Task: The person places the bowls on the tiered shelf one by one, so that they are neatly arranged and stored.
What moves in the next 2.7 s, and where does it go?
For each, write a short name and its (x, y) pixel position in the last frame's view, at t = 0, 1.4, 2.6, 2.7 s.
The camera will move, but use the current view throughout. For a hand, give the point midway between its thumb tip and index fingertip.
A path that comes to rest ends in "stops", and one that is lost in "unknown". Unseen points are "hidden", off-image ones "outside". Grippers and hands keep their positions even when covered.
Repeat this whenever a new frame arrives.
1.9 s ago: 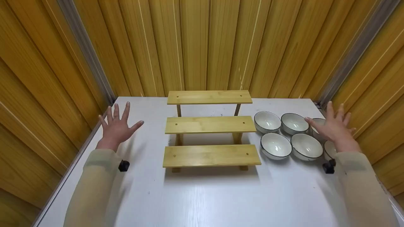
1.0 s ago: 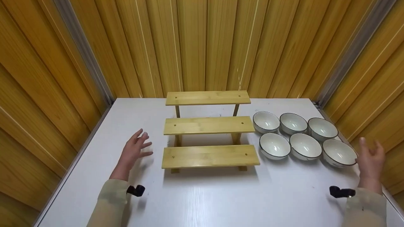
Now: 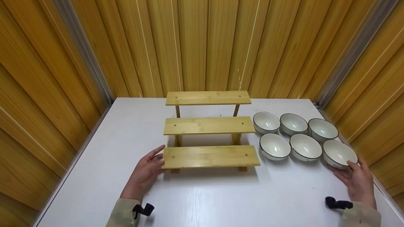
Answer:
white bowl with dark rim: (340, 154) (340, 145) (263, 102) (257, 99)
right hand: (356, 159) (356, 150) (279, 101) (272, 99)

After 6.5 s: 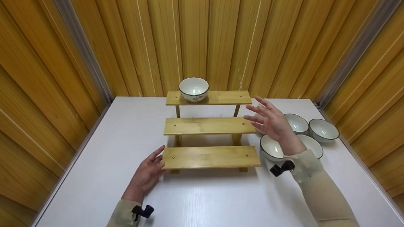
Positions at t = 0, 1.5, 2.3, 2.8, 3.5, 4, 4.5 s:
white bowl with dark rim: (311, 148) (311, 148) (306, 148) (307, 148) (312, 142) (310, 130) (298, 113)
right hand: (259, 103) (338, 151) (321, 151) (321, 153) (327, 145) (323, 133) (312, 114)

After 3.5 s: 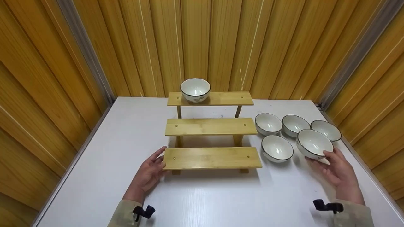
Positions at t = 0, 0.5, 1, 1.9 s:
white bowl with dark rim: (314, 144) (312, 132) (300, 115) (256, 90)
right hand: (329, 147) (325, 135) (313, 116) (269, 90)

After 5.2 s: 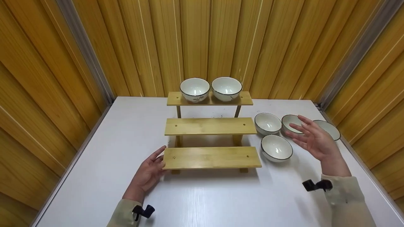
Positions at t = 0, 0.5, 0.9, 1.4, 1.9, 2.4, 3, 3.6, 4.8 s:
white bowl with dark rim: (276, 148) (276, 148) (276, 148) (276, 148) (276, 148) (279, 148) (289, 135) (268, 124) (203, 117)
right hand: (303, 122) (315, 140) (305, 149) (294, 149) (291, 151) (294, 150) (303, 137) (284, 126) (218, 114)

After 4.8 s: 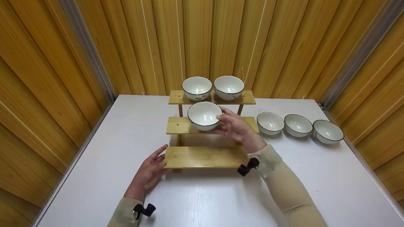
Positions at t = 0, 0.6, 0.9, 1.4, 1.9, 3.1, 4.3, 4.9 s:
right hand: (220, 113) (213, 115) (213, 115) (217, 117) (239, 121) (317, 138) (339, 137) (341, 138)

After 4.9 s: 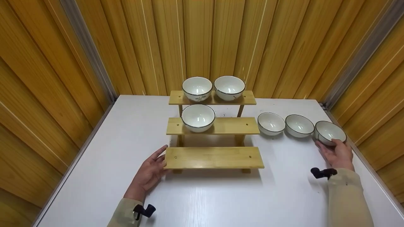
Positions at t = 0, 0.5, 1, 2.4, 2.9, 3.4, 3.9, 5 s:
white bowl with dark rim: (330, 133) (337, 133) (330, 128) (260, 118) (239, 117) (233, 117) stops
right hand: (342, 139) (350, 141) (343, 131) (276, 118) (255, 117) (248, 117) (248, 116) (276, 124)

